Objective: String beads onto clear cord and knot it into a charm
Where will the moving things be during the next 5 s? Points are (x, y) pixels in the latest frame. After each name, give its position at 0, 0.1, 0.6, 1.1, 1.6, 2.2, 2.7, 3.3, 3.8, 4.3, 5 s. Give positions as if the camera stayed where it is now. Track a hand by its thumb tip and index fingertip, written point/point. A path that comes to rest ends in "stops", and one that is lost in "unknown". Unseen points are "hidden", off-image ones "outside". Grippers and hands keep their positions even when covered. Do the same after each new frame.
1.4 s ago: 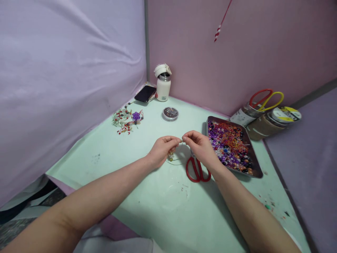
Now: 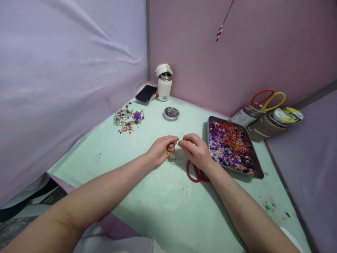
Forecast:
thin cord with beads: (174, 151) (174, 151) (173, 148) (173, 149) (175, 148) (176, 149) (177, 149) (177, 150) (177, 151) (176, 154) (177, 160)
left hand: (180, 137)/(175, 141) (179, 137)/(175, 141) (178, 136)/(175, 138) (178, 137)/(176, 138) (179, 138)/(179, 140) (179, 139)/(179, 140) (180, 140)/(180, 142) (183, 141)/(182, 143) (183, 142)/(183, 145) (185, 142)/(182, 145) (188, 147)/(183, 150)
right hand: (182, 145)/(176, 145) (180, 145)/(175, 145) (180, 139)/(180, 142) (181, 140)/(180, 143) (182, 143)/(181, 149) (183, 141)/(184, 148) (182, 139)/(182, 147) (182, 138)/(182, 136) (186, 136)/(187, 133) (187, 136)/(186, 134) (184, 140)/(184, 141)

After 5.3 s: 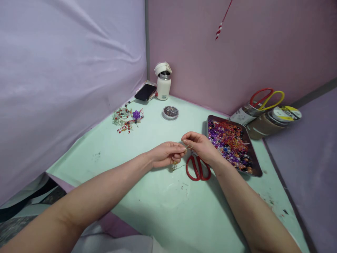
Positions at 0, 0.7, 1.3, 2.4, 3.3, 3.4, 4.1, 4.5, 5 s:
thin cord with beads: (176, 162) (176, 163) (174, 156) (174, 155) stops
left hand: (188, 149)/(182, 153) (188, 149)/(183, 151) (183, 139)/(180, 142) (179, 138)/(177, 140) (179, 137)/(176, 139) (178, 137)/(175, 139) (181, 139)/(175, 136) (180, 143)/(174, 136) (179, 146)/(176, 136)

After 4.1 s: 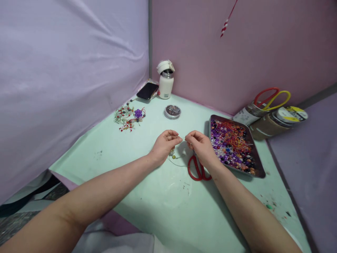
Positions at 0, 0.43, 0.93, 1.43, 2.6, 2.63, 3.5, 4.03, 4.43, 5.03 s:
left hand: (184, 138)/(178, 135) (182, 142)/(177, 135) (181, 145)/(178, 135) (181, 142)/(177, 135) (182, 141)/(181, 134) (182, 141)/(181, 134) (183, 140)/(184, 137) (180, 144)/(183, 141) (184, 142)/(185, 136) (182, 138)/(184, 133)
right hand: (186, 136)/(188, 141) (186, 137)/(186, 138) (184, 140)/(182, 141) (186, 138)/(185, 138) (186, 136)/(185, 134) (186, 136)/(185, 133) (188, 136)/(185, 137) (186, 139)/(184, 142) (187, 137)/(187, 140) (186, 140)/(184, 139)

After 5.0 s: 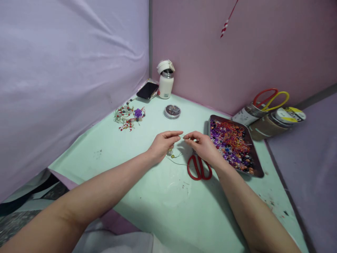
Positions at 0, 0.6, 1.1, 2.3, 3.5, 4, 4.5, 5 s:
left hand: (182, 138)/(183, 133) (182, 138)/(177, 123) (182, 138)/(177, 126) (185, 140)/(183, 139) (180, 134)/(178, 137) (179, 133)/(176, 136) (182, 135)/(177, 140) (179, 134)/(177, 136)
right hand: (185, 139)/(183, 139) (180, 145)/(180, 149) (182, 145)/(179, 143) (186, 135)/(186, 136) (178, 141)/(178, 143) (185, 139)/(180, 135) (181, 141)/(178, 140) (183, 138)/(182, 139)

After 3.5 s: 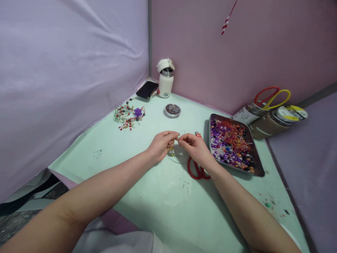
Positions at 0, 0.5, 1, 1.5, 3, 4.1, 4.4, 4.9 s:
thin cord with beads: (174, 150) (174, 149) (173, 151) (173, 148) (175, 150) (175, 153) (175, 157) (174, 152)
left hand: (180, 134)/(178, 136) (179, 132)/(176, 135) (182, 134)/(177, 140) (179, 133)/(177, 136) (183, 137)/(182, 139) (186, 137)/(182, 141) (186, 140)/(182, 142) (184, 138)/(182, 139)
right hand: (179, 140)/(178, 142) (185, 138)/(180, 134) (181, 141)/(178, 140) (184, 137)/(183, 139) (183, 136)/(187, 134) (182, 142)/(178, 131) (180, 145)/(175, 136) (184, 135)/(186, 139)

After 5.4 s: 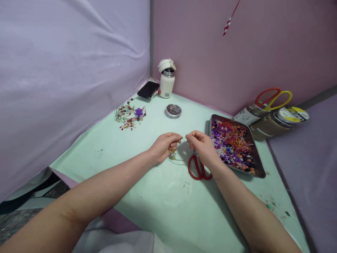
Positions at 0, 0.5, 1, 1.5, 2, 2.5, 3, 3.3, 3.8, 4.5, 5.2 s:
left hand: (183, 137)/(181, 139) (184, 141)/(183, 142) (179, 145)/(183, 147) (180, 142)/(182, 144) (180, 143)/(183, 144) (182, 138)/(181, 138) (179, 141)/(181, 142) (182, 140)/(181, 141) (183, 140)/(181, 141) stops
right hand: (187, 135)/(189, 140) (187, 135)/(187, 137) (181, 144)/(186, 150) (187, 141)/(185, 144) (186, 140)/(185, 143) (193, 134)/(190, 134) (187, 140)/(185, 143) (187, 137)/(186, 139) stops

